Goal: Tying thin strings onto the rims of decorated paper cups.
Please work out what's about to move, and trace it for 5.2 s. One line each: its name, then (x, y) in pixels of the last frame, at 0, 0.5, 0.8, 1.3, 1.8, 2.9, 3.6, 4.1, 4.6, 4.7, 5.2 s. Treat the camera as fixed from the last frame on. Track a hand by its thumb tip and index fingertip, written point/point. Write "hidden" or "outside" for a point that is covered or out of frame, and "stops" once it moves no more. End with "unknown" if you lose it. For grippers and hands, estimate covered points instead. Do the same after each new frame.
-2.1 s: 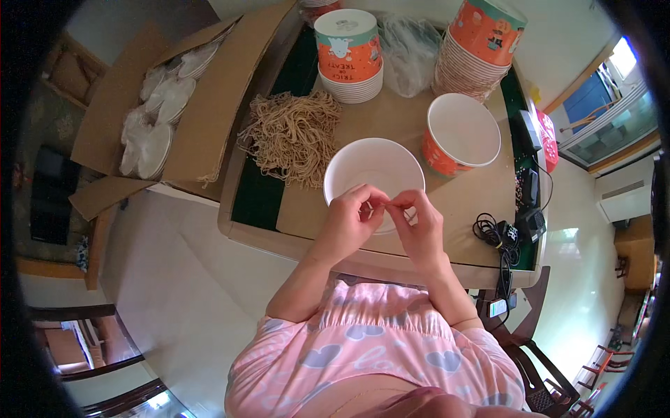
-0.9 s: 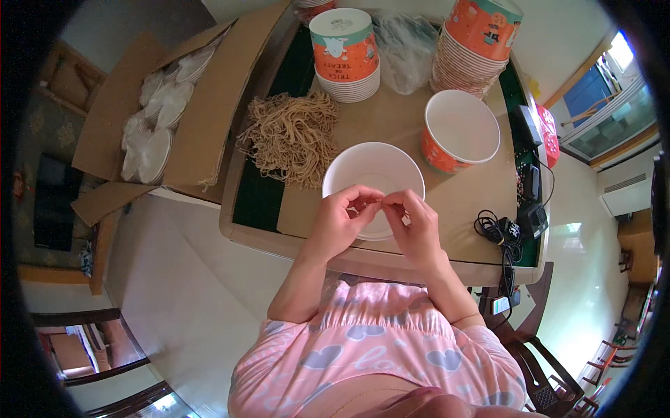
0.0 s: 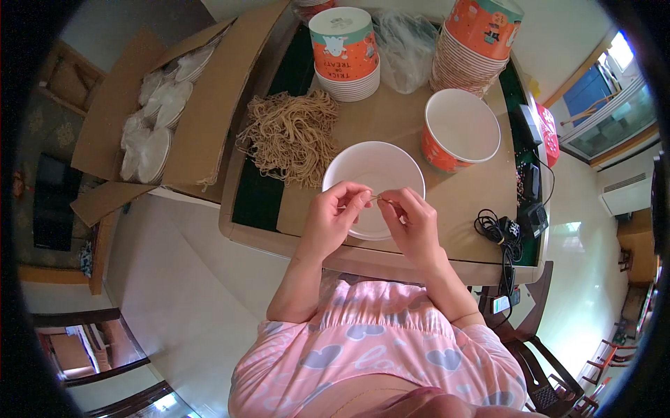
orange decorated paper cup: (374, 183) (374, 184) (373, 185) (372, 185) (372, 185) (382, 203) (377, 202) (371, 184) (390, 229) (387, 228) (380, 228)
thin beige string: (376, 198) (380, 197) (377, 197) (377, 197) (381, 193) (416, 193) (402, 184) (383, 161) (335, 176) (335, 181) (381, 173)
left hand: (367, 197)/(370, 194) (369, 196)/(369, 197) (370, 195)/(368, 197) (370, 195)/(367, 198) (374, 192)/(369, 191) (401, 169)/(403, 179) (396, 128)/(401, 145) (339, 125)/(344, 131) (283, 149)/(287, 159) (295, 158)/(297, 162) (375, 171)/(373, 168)
right hand: (383, 204)/(384, 199) (383, 203)/(387, 198) (382, 203)/(384, 198) (382, 203)/(382, 199) (383, 202)/(385, 198) (417, 215)/(424, 206) (389, 237)/(396, 220) (425, 195)/(414, 188) (409, 191)/(410, 168) (413, 189)/(410, 171) (407, 184)/(399, 175)

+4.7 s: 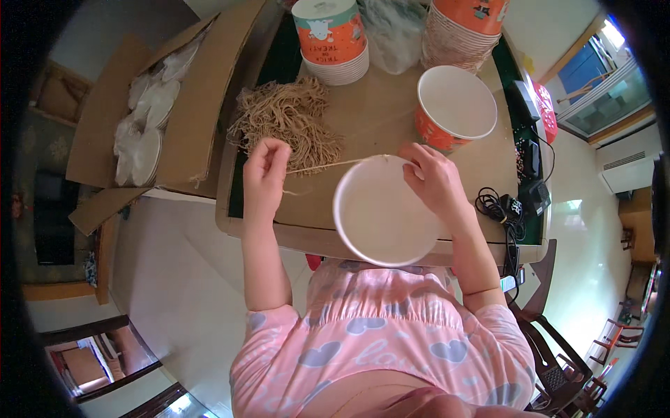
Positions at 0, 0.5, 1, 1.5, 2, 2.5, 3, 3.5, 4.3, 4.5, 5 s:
orange decorated paper cup: (385, 211) (378, 211) (378, 173) (361, 159) (361, 159) (361, 159) (361, 159) (358, 151) (351, 157) (358, 155) (362, 154)
thin beige string: (328, 165) (376, 155) (346, 157) (365, 196) (332, 187) (329, 187) (402, 199) (392, 184) (382, 182) (386, 187) (388, 195)
left hand: (285, 144)/(288, 149) (369, 152)/(366, 150) (317, 186)/(329, 173) (351, 209)/(355, 198) (373, 234)/(378, 220) (398, 209)/(396, 207) (401, 200)/(402, 198) (378, 187)/(378, 177) (374, 186)/(372, 175) (375, 190)/(376, 178) (381, 188)/(383, 178)
right hand: (410, 169)/(406, 151) (403, 165)/(395, 155) (396, 173)/(390, 154) (396, 201)/(392, 192) (422, 212)/(425, 190) (405, 227)/(409, 205) (409, 206)/(410, 203) (398, 190)/(402, 186) (391, 197)/(395, 192) (393, 203)/(401, 197) (393, 206)/(400, 201)

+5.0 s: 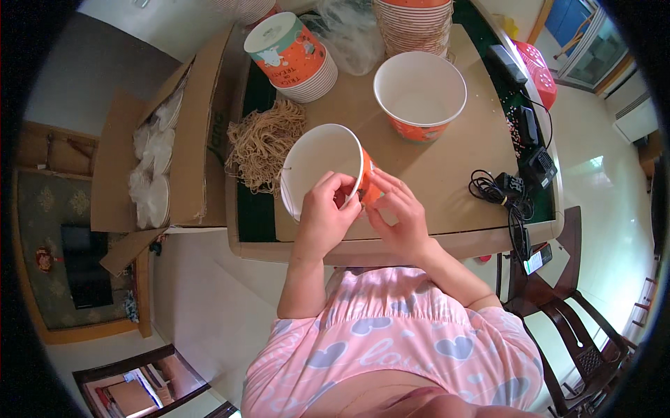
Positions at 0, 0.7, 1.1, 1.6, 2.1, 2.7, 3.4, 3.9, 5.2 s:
orange decorated paper cup: (328, 168) (333, 169) (336, 170) (336, 172) (336, 173) (337, 182) (348, 189) stops
thin beige string: (362, 202) (360, 214) (371, 196) (370, 195) (375, 193) (389, 194) (385, 185) (398, 193) (386, 182)
right hand: (371, 212)/(375, 206) (367, 229)/(372, 226) (380, 203)/(388, 199) (378, 196)/(386, 192) (380, 195)/(386, 189) (390, 206)/(392, 199) (384, 193)/(389, 183) (389, 173)/(390, 172) (392, 186)/(391, 181)

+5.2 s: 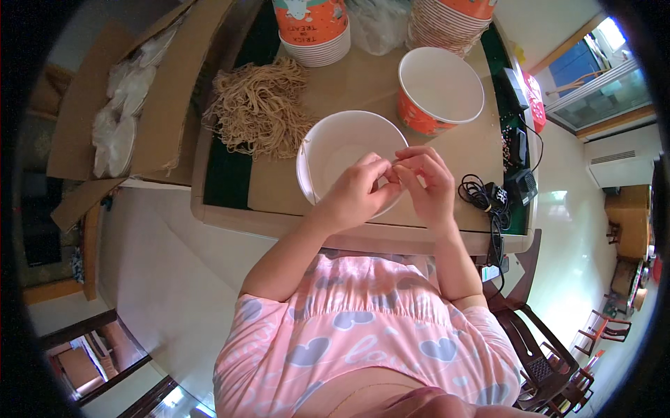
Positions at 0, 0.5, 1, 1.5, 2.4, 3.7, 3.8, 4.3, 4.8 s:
thin beige string: (393, 165) (387, 172) (388, 170) (386, 166) (379, 168) (377, 168) stops
left hand: (396, 183)/(392, 178) (385, 162)/(391, 172) (383, 175)/(387, 173) (381, 173)/(386, 163) (373, 173)/(372, 167) (371, 169)/(367, 167) (371, 170)/(367, 168) (369, 171)/(365, 167) (364, 165)/(358, 163)
right hand: (397, 170)/(397, 165) (392, 178)/(395, 167) (397, 176)/(398, 164) (392, 173)/(396, 168) (385, 181)/(388, 170) (385, 178)/(386, 174) (380, 180)/(383, 172) stops

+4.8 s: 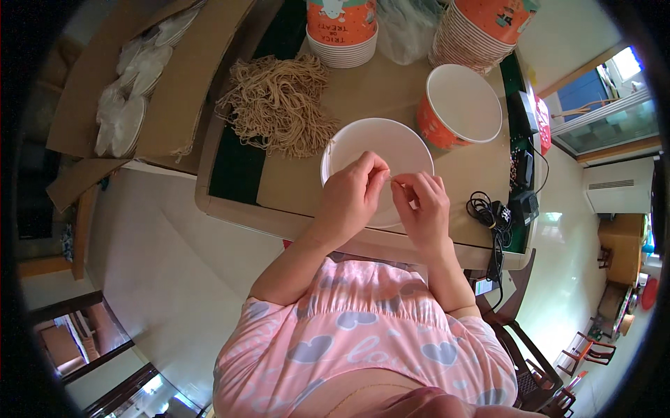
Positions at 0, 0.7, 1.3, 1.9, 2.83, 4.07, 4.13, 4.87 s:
orange decorated paper cup: (377, 165) (378, 164) (374, 186) (377, 188) (353, 200) (532, 5) (522, 7) (513, 38)
thin beige string: (393, 179) (390, 174) (411, 187) (401, 164) (407, 201) hidden hidden hidden
left hand: (386, 174)/(380, 171) (385, 168)/(376, 166) (406, 165)/(399, 142) (386, 162)/(394, 137) (318, 156)/(330, 158) outside outside unknown
right hand: (396, 187)/(399, 185) (395, 186)/(397, 182) (417, 203)/(425, 199) (419, 175)/(418, 162) (389, 171)/(378, 163) unknown

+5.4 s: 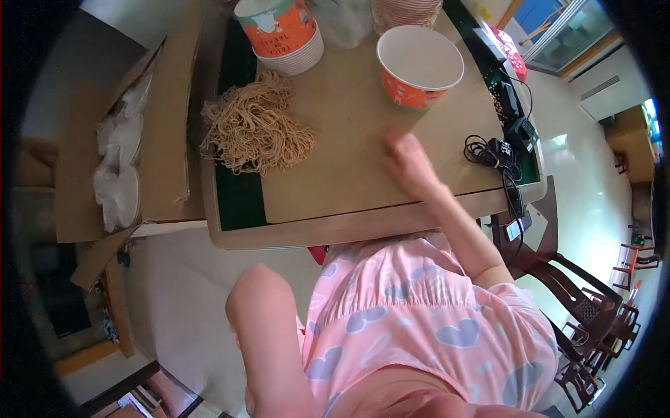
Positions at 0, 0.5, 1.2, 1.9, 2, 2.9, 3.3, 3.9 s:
right hand: (386, 161)/(386, 136) (396, 139)/(398, 121) (458, 94)/(460, 82) (465, 114)/(475, 100) (467, 106)/(477, 94) (451, 118)/(452, 100) (456, 115)/(459, 92) (465, 80)/(461, 65)

